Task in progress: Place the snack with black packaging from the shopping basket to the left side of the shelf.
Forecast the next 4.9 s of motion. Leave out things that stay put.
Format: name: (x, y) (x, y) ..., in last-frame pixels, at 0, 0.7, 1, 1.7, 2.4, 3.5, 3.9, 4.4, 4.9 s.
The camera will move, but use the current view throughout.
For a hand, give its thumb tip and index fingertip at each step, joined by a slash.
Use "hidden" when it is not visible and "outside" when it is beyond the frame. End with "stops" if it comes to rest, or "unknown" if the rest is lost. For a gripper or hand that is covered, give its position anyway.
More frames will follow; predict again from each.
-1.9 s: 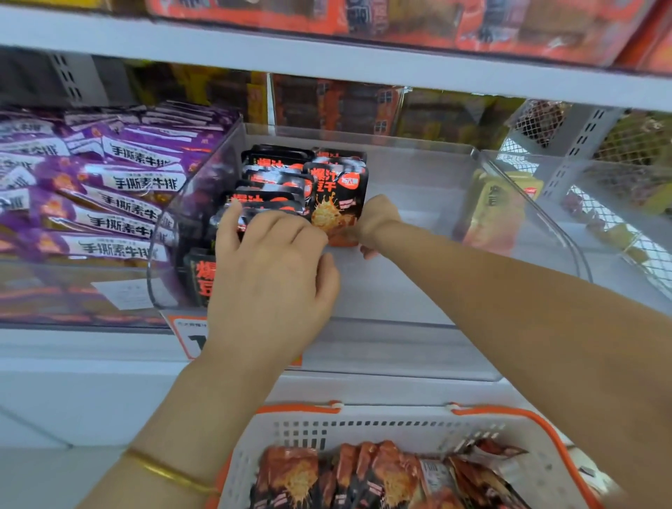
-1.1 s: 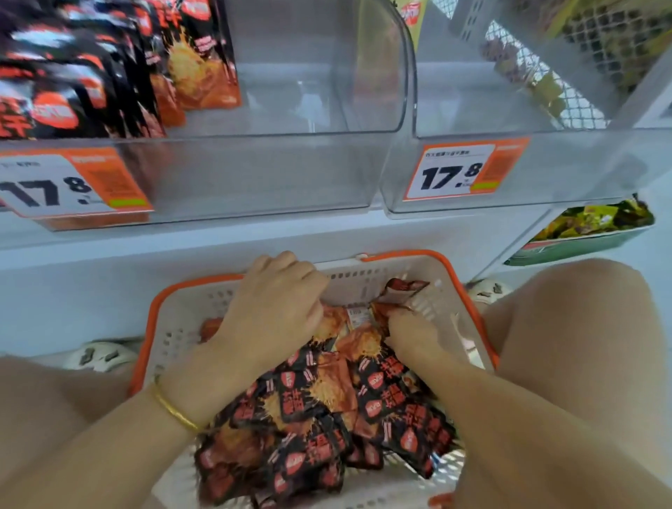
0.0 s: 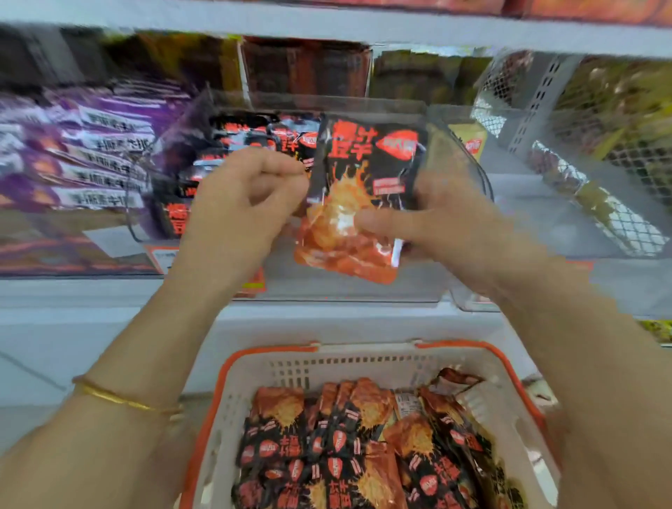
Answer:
black and orange snack packet: (357, 199) (305, 167) (299, 163) (293, 162) (293, 162) (293, 162) hidden hidden hidden
black and orange snack packet: (454, 382) (454, 382) (454, 382) (454, 382) hidden (327, 168) (300, 166) stops
left hand: (310, 186)/(306, 174) (268, 193)/(267, 203) (270, 194)/(270, 202) (311, 209)/(316, 213) (389, 365)/(378, 374) (280, 182)/(267, 183) (277, 198)/(269, 196) (280, 188)/(284, 179) (388, 373)/(381, 378)
right hand: (357, 226)/(355, 213) (303, 180)/(318, 170) (294, 179)/(316, 170) (337, 172)/(361, 160) (439, 373)/(437, 370) (313, 185)/(327, 173) (293, 185)/(313, 173) (305, 173)/(330, 162) (428, 397)/(437, 381)

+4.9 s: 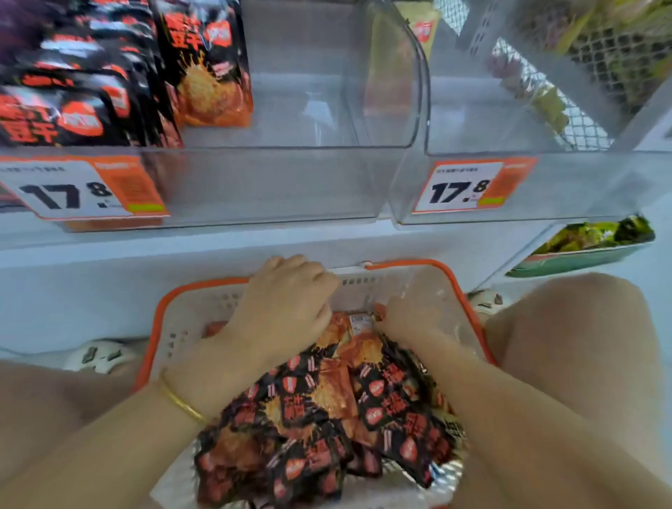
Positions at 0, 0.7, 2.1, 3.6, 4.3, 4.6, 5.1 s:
black and orange snack packet: (370, 318) (351, 314) (216, 75) (205, 73) (205, 73) (205, 73) hidden
black and orange snack packet: hidden hidden hidden (351, 332) (283, 223) (232, 57) (215, 83)
left hand: (325, 297)/(322, 303) (342, 325)/(338, 298) (140, 75)/(146, 92) (343, 353)/(343, 310) (244, 176)/(251, 154) (137, 71)/(132, 56) (148, 100)/(151, 97)
right hand: (377, 318)/(387, 302) (346, 300)/(329, 303) (209, 112)/(237, 108) (350, 307)/(335, 330) (291, 242)/(288, 217) (222, 83)/(235, 58) (202, 103)/(234, 98)

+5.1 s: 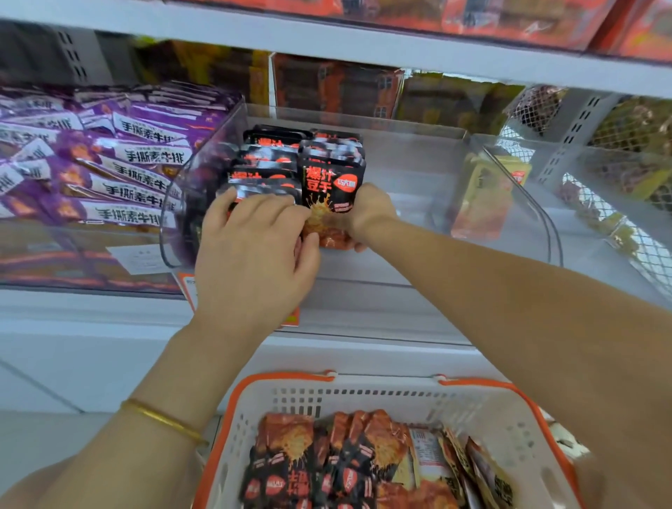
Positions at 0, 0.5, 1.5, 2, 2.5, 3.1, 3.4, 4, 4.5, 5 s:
black and orange snack packet: hidden hidden (380, 439) (415, 426) (347, 211) (331, 206) stops
black and orange snack packet: hidden hidden outside outside hidden hidden hidden outside (387, 436) (421, 345)
left hand: (310, 235)/(302, 226) (343, 319)/(356, 298) (363, 402)/(359, 392) (393, 375)/(386, 351) (301, 214)/(288, 205) (295, 218)/(289, 211) (297, 219)/(304, 198) (356, 396)/(360, 384) (376, 407)/(361, 379) (346, 269)/(341, 248)
right hand: (318, 217)/(342, 213) (387, 243)/(420, 224) (399, 438)/(401, 430) (416, 453)/(393, 404) (337, 227)/(350, 208) (323, 228)/(348, 226) (347, 215)/(376, 203) (364, 499)/(364, 463) (390, 407)/(387, 404) (425, 336)/(416, 321)

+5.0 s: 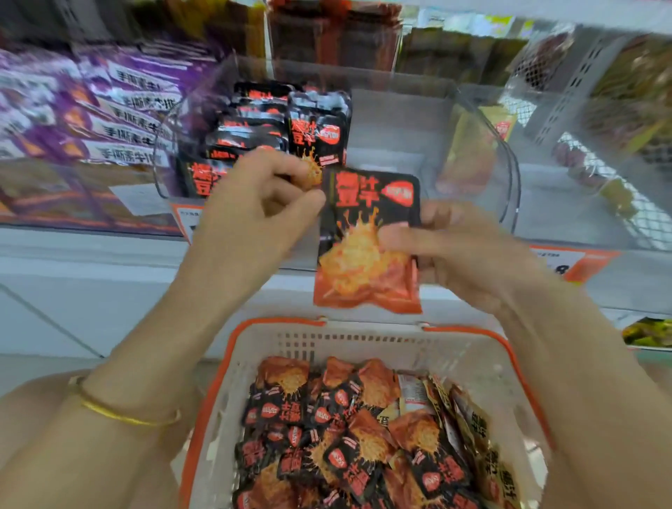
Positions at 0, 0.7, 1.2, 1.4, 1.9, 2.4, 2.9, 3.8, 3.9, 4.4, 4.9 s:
black and orange snack packet: (369, 241) (319, 164) (318, 172) (318, 172) (318, 172) (318, 172) hidden hidden hidden hidden hidden
black and orange snack packet: (368, 388) (368, 388) (368, 388) (368, 388) (372, 371) (376, 350) (366, 162) (317, 167) (318, 168) stops
left hand: (316, 193)/(311, 174) (280, 159)/(276, 163) (292, 173)/(301, 163) (338, 293)/(338, 291) (345, 333)/(344, 331) (361, 335)/(347, 323) (284, 113)/(292, 115) (271, 159)/(273, 157) (268, 155)/(271, 151) (336, 319)/(331, 321) (349, 331)/(346, 332)
right hand: (382, 247)/(375, 236) (317, 178)/(331, 171) (347, 159)/(366, 138) (355, 280)/(369, 270) (370, 388)/(356, 360) (373, 349)/(379, 347) (358, 188)/(355, 169) (311, 196)/(327, 190) (315, 199)/(329, 191) (355, 311)/(358, 305) (377, 457)/(349, 404)

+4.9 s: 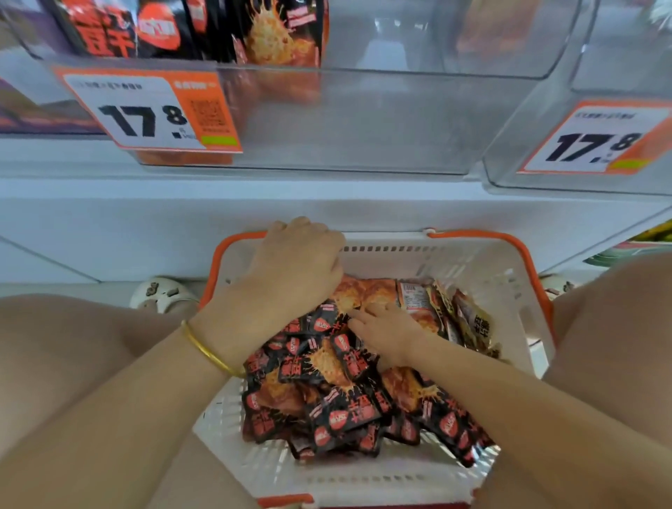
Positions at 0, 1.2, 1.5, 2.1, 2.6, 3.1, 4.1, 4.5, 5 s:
black and orange snack packet: (359, 352) (286, 20) (282, 19) (285, 29) (285, 29) (285, 29) hidden hidden hidden
black and orange snack packet: (335, 300) (335, 300) (335, 300) (335, 300) (346, 303) (358, 306) (295, 47) (286, 39) (281, 36)
left hand: (341, 243)/(339, 245) outside outside (262, 130)/(291, 120) (324, 239)/(329, 237) (328, 247)/(328, 243) outside outside (260, 136)/(270, 143)
right hand: (378, 361)/(350, 316) (291, 49)/(301, 28) (288, 51)/(307, 44) (345, 10)/outside (341, 310)/(311, 284) (372, 293)/(363, 284) (284, 75)/(312, 59) (271, 67)/(299, 52) (309, 58)/(345, 29)

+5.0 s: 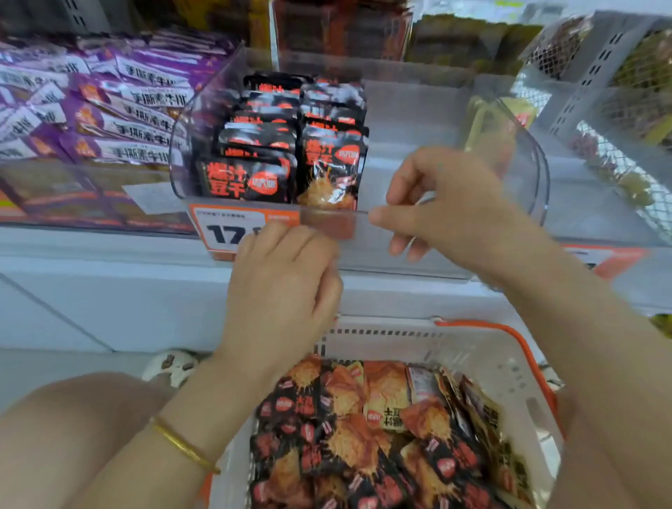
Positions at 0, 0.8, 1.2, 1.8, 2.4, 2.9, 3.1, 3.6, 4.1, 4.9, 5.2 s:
black and orange snack packet: hidden (359, 415) (363, 347) (359, 141) (331, 174) (330, 179) (330, 179) (330, 179) (330, 179) hidden hidden
black and orange snack packet: hidden (375, 463) (375, 463) (375, 463) (375, 463) (375, 463) (375, 463) (365, 463) (373, 368) (380, 137) (338, 178)
left hand: (327, 257)/(329, 257) (338, 340)/(321, 348) (350, 346)/(346, 304) (290, 148)/(289, 136) (289, 157)/(289, 157) (303, 173)/(307, 163) (340, 292)/(337, 288) (359, 345)/(351, 356) (360, 371)/(354, 358) (301, 161)/(293, 146) (298, 171)/(291, 162)
right hand: (365, 210)/(393, 200) (368, 409)/(385, 416) (366, 370)/(366, 330) (357, 156)/(359, 130) (326, 194)/(340, 181) (347, 192)/(372, 173) (373, 242)/(398, 222) (371, 466)/(368, 428) (373, 372)/(371, 367) (360, 155)/(366, 137) (336, 204)/(348, 191)

